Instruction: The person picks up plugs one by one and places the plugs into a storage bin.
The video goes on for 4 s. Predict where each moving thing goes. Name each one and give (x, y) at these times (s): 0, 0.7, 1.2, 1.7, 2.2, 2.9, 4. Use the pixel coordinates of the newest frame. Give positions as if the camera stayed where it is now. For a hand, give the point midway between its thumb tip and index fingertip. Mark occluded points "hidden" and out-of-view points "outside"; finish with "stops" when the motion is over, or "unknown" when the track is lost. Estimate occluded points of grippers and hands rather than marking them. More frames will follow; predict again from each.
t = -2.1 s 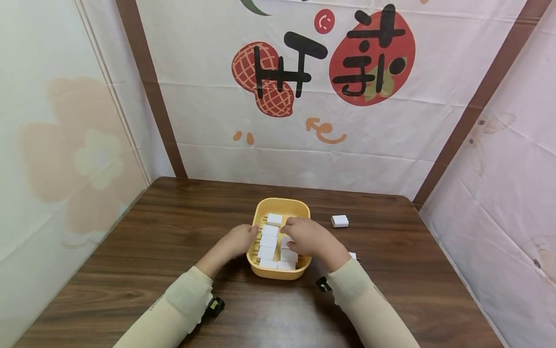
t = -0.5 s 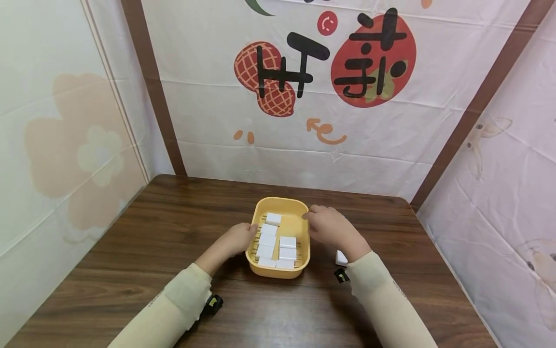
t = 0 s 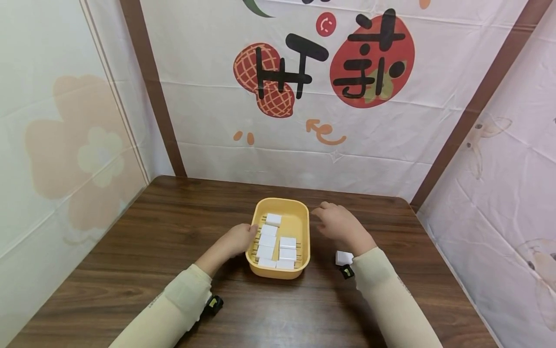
white plug: (336, 221) (336, 221) (335, 222) (335, 222) (334, 222) (334, 221) (326, 215)
right hand: (304, 220) (316, 215) (322, 217) (323, 219) (322, 220) (323, 220) (313, 215)

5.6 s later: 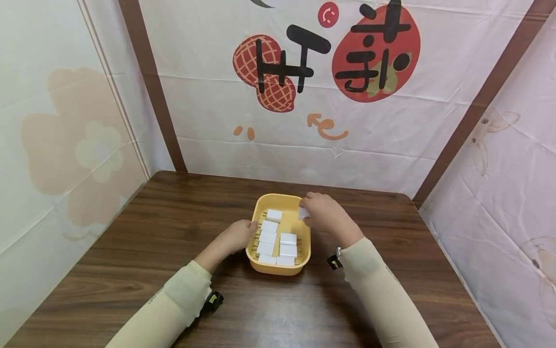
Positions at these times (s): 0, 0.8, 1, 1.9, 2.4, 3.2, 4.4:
white plug: (304, 213) (295, 217) (293, 218) (289, 222) (287, 224) stops
right hand: (291, 213) (281, 217) (280, 218) (276, 222) (275, 225) stops

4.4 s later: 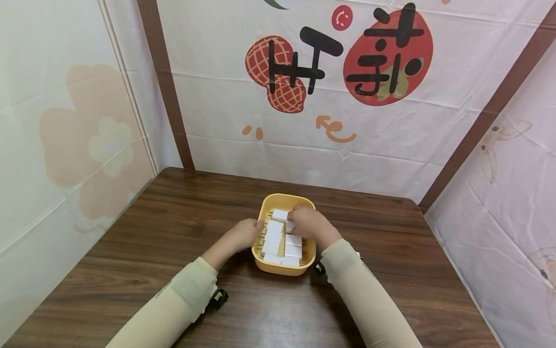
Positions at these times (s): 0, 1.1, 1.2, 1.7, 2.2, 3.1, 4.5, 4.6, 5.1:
right hand: (279, 227) (278, 227) (278, 227) (279, 229) (281, 229) (283, 225) (300, 233) (302, 234) (309, 240)

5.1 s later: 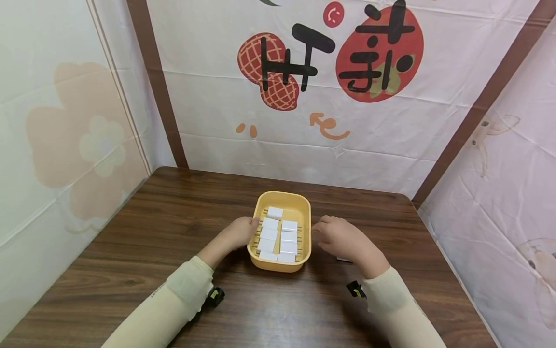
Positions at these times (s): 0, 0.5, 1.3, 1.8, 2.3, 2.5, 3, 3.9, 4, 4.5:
white plug: (343, 259) (343, 257) (344, 253) (344, 253) (343, 253) (343, 253) (344, 252) (338, 239) (337, 237) (331, 228)
right hand: (304, 237) (315, 243) (330, 251) (332, 251) (332, 251) (332, 251) (333, 252) (327, 240) (326, 238) (320, 229)

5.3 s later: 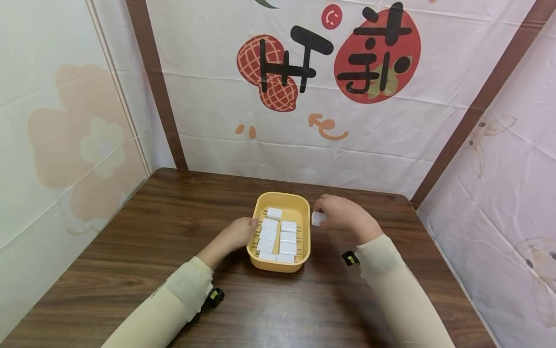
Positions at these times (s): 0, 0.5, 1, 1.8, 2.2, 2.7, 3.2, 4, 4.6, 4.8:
white plug: (319, 218) (312, 215) (304, 212) (297, 209) (293, 207) (290, 206) (288, 206) (286, 206) stops
right hand: (308, 220) (300, 217) (294, 213) (286, 209) (282, 207) (279, 208) stops

